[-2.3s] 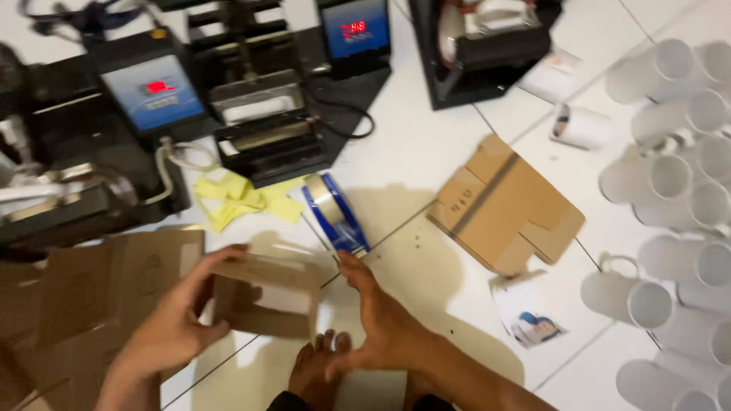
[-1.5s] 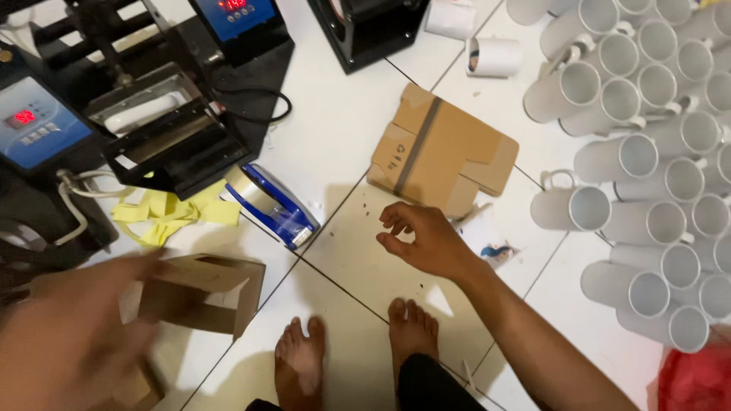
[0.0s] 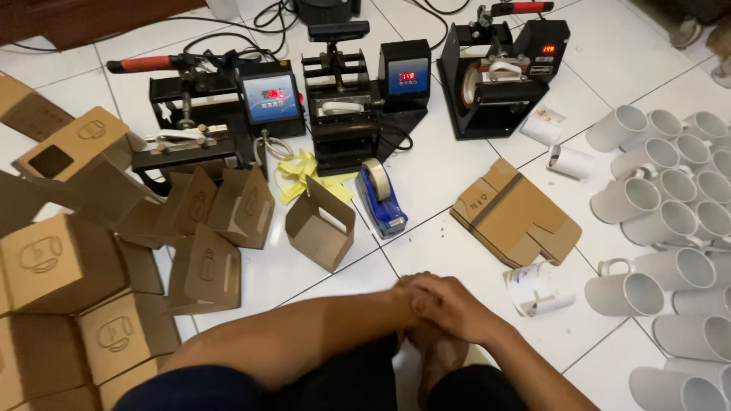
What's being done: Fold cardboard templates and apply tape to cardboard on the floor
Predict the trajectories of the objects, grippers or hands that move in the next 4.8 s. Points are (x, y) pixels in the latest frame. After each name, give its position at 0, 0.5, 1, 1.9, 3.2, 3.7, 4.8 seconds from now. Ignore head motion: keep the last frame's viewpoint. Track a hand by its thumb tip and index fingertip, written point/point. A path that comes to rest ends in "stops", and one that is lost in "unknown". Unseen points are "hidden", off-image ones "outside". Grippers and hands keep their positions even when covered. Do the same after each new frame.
brown cardboard mug box: (515, 216) (515, 216) (515, 216) (515, 216) (524, 206) (523, 217) (460, 320)
left hand: (441, 310)/(427, 279) (369, 300)/(372, 284) (312, 364)/(327, 295) (354, 364)/(351, 291) (418, 322)/(417, 307) (408, 311)/(411, 298) (411, 316)/(439, 233)
right hand: (415, 310)/(406, 300) (585, 322)/(595, 308) (439, 291)/(474, 267) (341, 319)/(352, 322) (499, 234)/(530, 253) (515, 258)/(522, 256) (465, 297)/(428, 320)

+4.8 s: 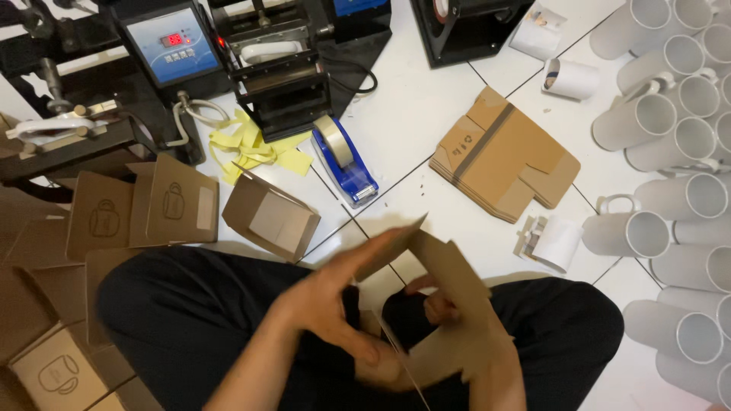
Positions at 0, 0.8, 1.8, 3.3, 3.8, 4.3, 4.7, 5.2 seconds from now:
brown cardboard mug box: (440, 308) (404, 264) (417, 280) (423, 250) (424, 254) (424, 256) (426, 251) (388, 252)
left hand: (368, 363)/(400, 234) (379, 284)/(371, 225) (401, 284)/(387, 209) (399, 272)/(406, 256) (403, 305)/(406, 264) (398, 297)/(399, 262) (406, 311)/(407, 279) (396, 278)/(394, 280)
right hand: (446, 267)/(408, 295) (419, 277)/(455, 226) (444, 275)/(439, 250) (505, 305)/(464, 231) (428, 286)/(461, 223) (422, 300)/(458, 231) (412, 309)/(454, 231) (410, 278)/(435, 227)

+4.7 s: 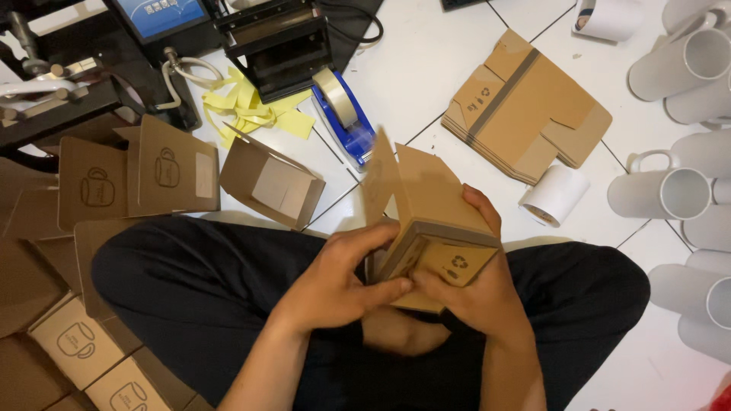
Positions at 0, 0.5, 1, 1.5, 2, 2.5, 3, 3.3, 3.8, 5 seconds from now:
brown cardboard mug box: (429, 226) (408, 233) (379, 239) (301, 191) (224, 141) (205, 139) (228, 152) (230, 159) (233, 194) (428, 191)
blue tape dispenser: (343, 118) (343, 118) (343, 118) (343, 118) (336, 87) (337, 92) (369, 138) (367, 136) (372, 139) (372, 139)
left hand: (412, 286)/(413, 252) (402, 252)/(399, 253) (382, 274)/(381, 264) (295, 275)/(302, 230) (220, 233)/(203, 135) (197, 228)/(180, 133) (192, 238)/(176, 145) (189, 247)/(173, 153) (179, 297)/(179, 181) (449, 284)/(449, 263)
right hand: (419, 284)/(467, 199) (417, 251)/(446, 195) (409, 249)/(425, 192) (411, 170)/(405, 142) (358, 141)/(356, 147) (364, 148)/(361, 156) (385, 185)/(387, 188) (380, 190)/(384, 196) (402, 205)/(409, 194) (458, 284)/(517, 194)

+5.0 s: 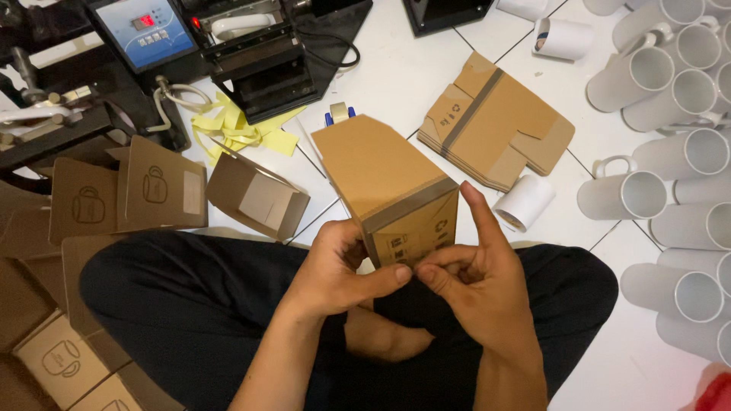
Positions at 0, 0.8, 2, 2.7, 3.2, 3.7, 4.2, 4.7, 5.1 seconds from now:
brown cardboard mug box: (386, 192) (367, 185) (422, 251) (417, 203) stops
brown cardboard mug box: (496, 122) (496, 122) (496, 122) (496, 122) (498, 123) (594, 93) (533, 306) (412, 306) (394, 284)
left hand: (409, 275)/(410, 257) (404, 247)/(398, 233) (388, 321)/(404, 290) (351, 234)/(344, 215) (354, 229)/(344, 213) (346, 238)/(332, 198) (398, 392)/(509, 189) (304, 406)/(331, 200) (319, 334)/(287, 213)
right hand: (420, 277)/(470, 193) (402, 255)/(434, 203) (485, 272)/(462, 255) (488, 241)/(501, 185) (470, 164)/(497, 170) (617, 170)/(644, 130) outside/(551, 232) (505, 291)/(431, 209) (456, 336)/(408, 211)

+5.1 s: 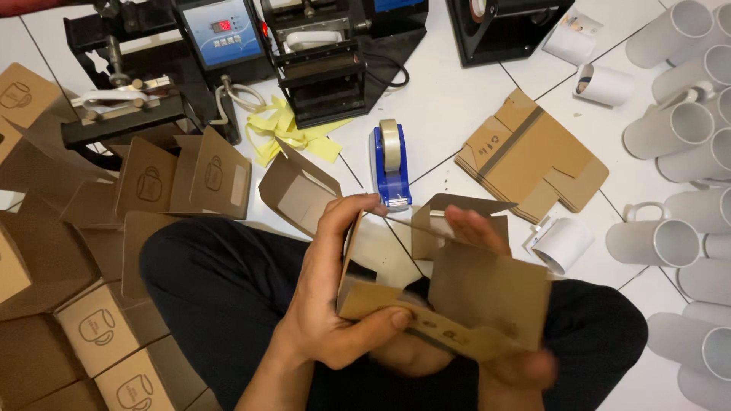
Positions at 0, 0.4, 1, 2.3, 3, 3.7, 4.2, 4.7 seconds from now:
brown cardboard mug box: (445, 291) (432, 239) (431, 236) (444, 276) (387, 271) (428, 273) (430, 245) (448, 296)
left hand: (402, 320)/(378, 209) (412, 319)/(358, 193) (417, 265)/(372, 207) (425, 359)/(404, 327) (401, 275)/(417, 272) (434, 298)/(433, 265) (439, 286)/(412, 250) (420, 282)/(409, 275)
right hand: (528, 341)/(473, 223) (521, 333)/(573, 306) (402, 319)/(416, 252) (440, 297)/(485, 246) (419, 303)/(455, 248) (495, 274)/(534, 218) (507, 256)/(491, 256) (491, 327)/(476, 302)

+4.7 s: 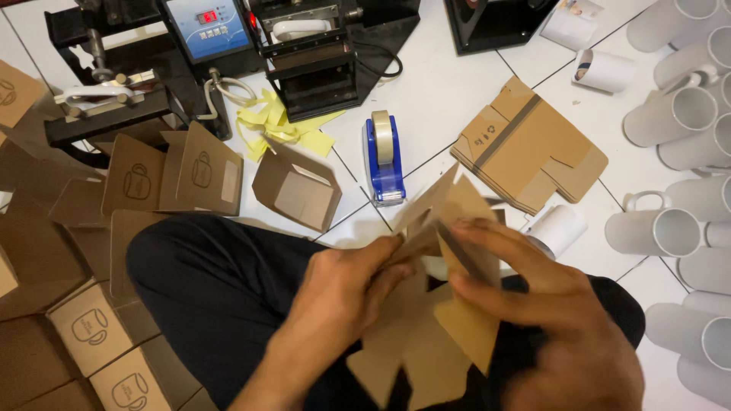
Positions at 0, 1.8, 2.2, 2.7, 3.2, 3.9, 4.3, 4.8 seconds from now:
brown cardboard mug box: (432, 291) (462, 229) (470, 223) (456, 236) (398, 268) (319, 174) (313, 168) (319, 172)
left hand: (407, 276)/(396, 269) (414, 255)/(397, 211) (424, 280)/(418, 244) (424, 310)/(421, 244) (367, 312)/(391, 295) (288, 225)/(307, 168) (281, 216)/(301, 160) (286, 222)/(302, 168)
right hand: (477, 323)/(462, 297) (499, 269)/(490, 223) (464, 285)/(532, 218) (471, 311)/(510, 213) (421, 307)/(434, 218) (390, 201)/(397, 182) (395, 207)/(397, 192) (399, 205)/(398, 195)

